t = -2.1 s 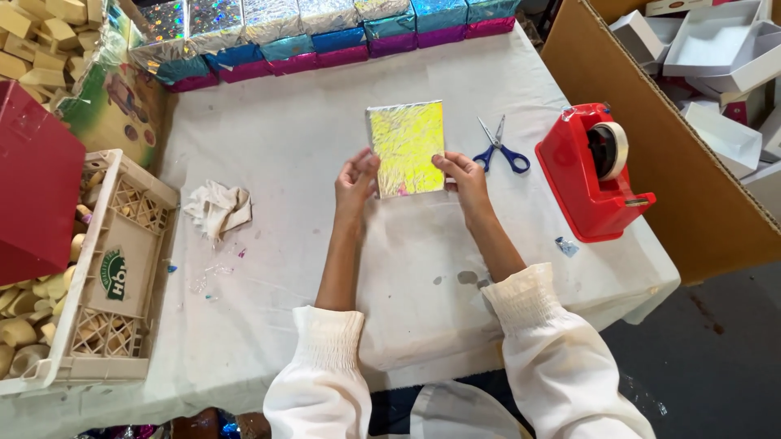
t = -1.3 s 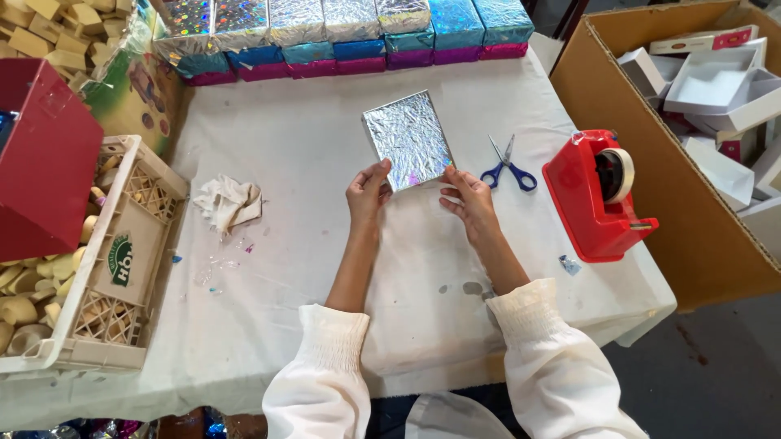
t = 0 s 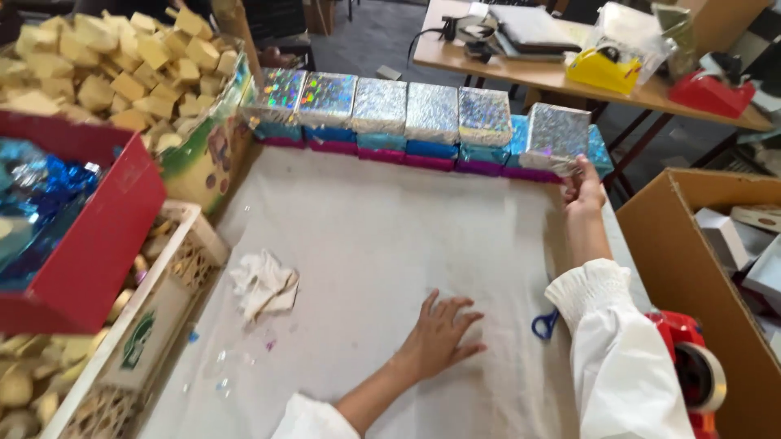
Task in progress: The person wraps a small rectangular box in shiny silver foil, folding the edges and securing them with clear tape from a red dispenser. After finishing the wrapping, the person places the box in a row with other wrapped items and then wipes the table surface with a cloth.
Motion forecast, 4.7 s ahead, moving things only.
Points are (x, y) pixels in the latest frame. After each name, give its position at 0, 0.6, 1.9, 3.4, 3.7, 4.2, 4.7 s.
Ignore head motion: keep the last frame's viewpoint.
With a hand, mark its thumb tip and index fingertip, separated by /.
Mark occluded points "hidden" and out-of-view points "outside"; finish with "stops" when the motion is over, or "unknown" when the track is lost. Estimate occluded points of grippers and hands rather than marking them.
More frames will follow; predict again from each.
silver foil-wrapped box: (555, 137) (539, 130) (531, 125) (522, 136) stops
left hand: (483, 346)/(477, 319) (481, 345)/(473, 304) (481, 336)/(472, 308) (379, 182)/(373, 182) (276, 157)/(282, 167) outside outside
right hand: (583, 155)/(578, 163) (563, 141)/(564, 148) (545, 134)/(559, 133) outside/(312, 433) outside (453, 221)/(458, 221) (586, 179)/(576, 175)

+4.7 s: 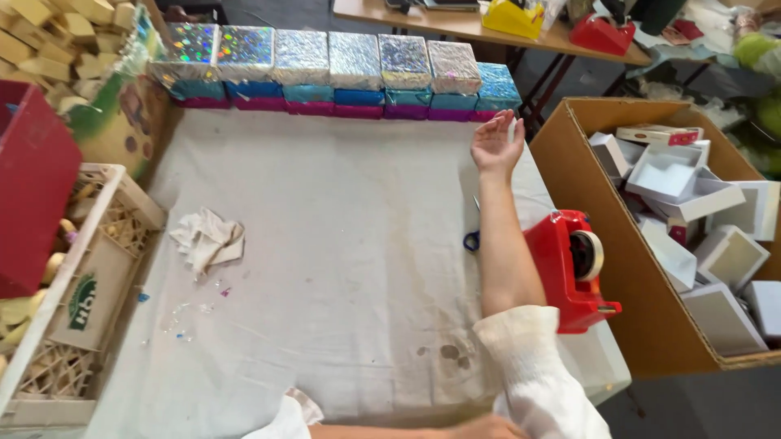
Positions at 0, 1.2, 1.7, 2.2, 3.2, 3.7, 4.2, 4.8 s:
left hand: outside (459, 267)/(456, 263) (459, 273)/(450, 266) (458, 276)/(440, 265) (450, 272)/(427, 260) (410, 257)/(402, 252) (495, 342)/(485, 327) (471, 287)/(458, 284)
right hand: (516, 117)/(508, 114) (507, 142)/(491, 132) (504, 148)/(489, 136) (502, 140)/(485, 129) (496, 147)/(478, 138) (496, 150)/(478, 141) (485, 156)/(469, 155) (393, 198)/(400, 196)

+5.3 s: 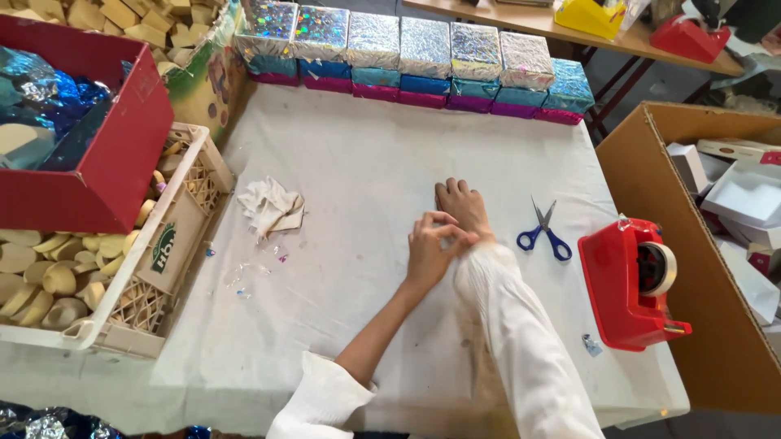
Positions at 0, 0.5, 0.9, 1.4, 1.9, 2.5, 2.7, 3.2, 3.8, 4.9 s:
left hand: (470, 231)/(464, 231) (415, 196)/(408, 183) (400, 192)/(403, 181) (291, 88)/(276, 64) (221, 70)/(184, 68) (219, 93)/(183, 66) (217, 91)/(181, 69) (211, 76)/(184, 71) (217, 74)/(188, 68) (231, 66)/outside
right hand: (439, 196)/(443, 191) (368, 284)/(357, 275) (375, 238)/(380, 230) (411, 215)/(414, 208) stops

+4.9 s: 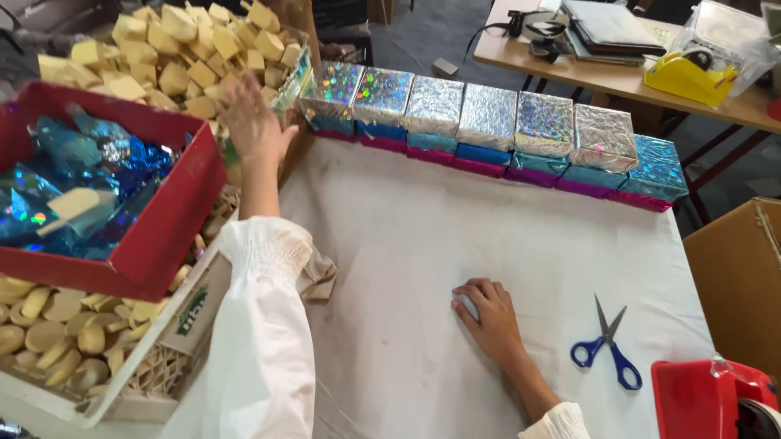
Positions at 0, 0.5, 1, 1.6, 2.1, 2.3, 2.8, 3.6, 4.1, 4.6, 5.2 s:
white cloth: (318, 276) (318, 276) (318, 276) (318, 276) (318, 276) (318, 276) (318, 276) (318, 276) (318, 276) (390, 252) (516, 337)
wooden dreidel: hidden hidden hidden hidden hidden hidden hidden (472, 305) (477, 369) stops
wooden dreidel: hidden hidden hidden hidden hidden hidden hidden (498, 275) (512, 368) stops
left hand: (297, 124)/(247, 66) (277, 103)/(215, 73) (280, 85)/(206, 75) (266, 73)/(188, 71) (252, 86)/(174, 81) (234, 93)/(174, 79) (253, 114)/(229, 108) (458, 246)/(466, 251) (434, 276)/(428, 257) (391, 256)/(387, 250) (499, 332)/(482, 299)
right hand: (456, 301)/(457, 292) (458, 305)/(458, 297) (459, 306)/(459, 298) (460, 307)/(460, 297) (463, 306)/(463, 296) (462, 305)/(462, 296) (460, 304)/(460, 296) (491, 291)/(493, 279) (535, 298)/(524, 299) (543, 306)/(532, 310) (543, 319)/(533, 307)

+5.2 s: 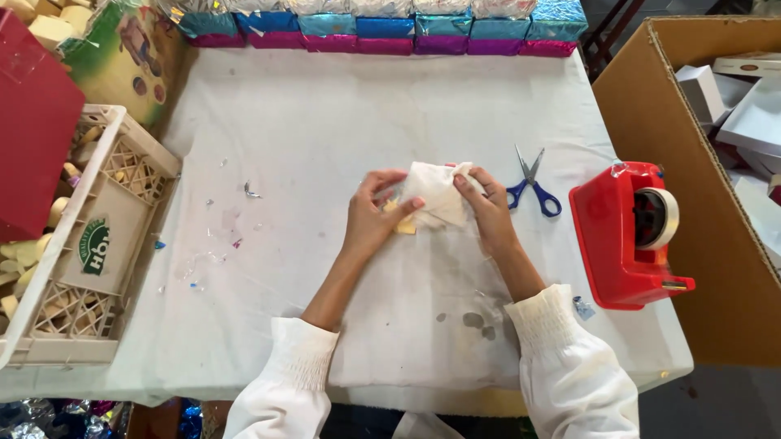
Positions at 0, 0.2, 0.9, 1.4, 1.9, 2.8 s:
white cloth: (434, 195) (438, 195) (467, 174) (459, 217) (459, 217) (452, 204)
wooden dreidel: (403, 222) (403, 222) (395, 187) (444, 202) (452, 209) hidden
left hand: (419, 197)/(401, 174) (421, 198)/(412, 194) (410, 207)/(394, 181) (456, 218)/(446, 177) (449, 218)/(447, 188) (444, 216)/(441, 205)
right hand: (459, 177)/(449, 171) (452, 181)/(454, 159) (494, 163)/(488, 152) (458, 175)/(434, 163) (464, 176)/(454, 180) (462, 178)/(454, 197)

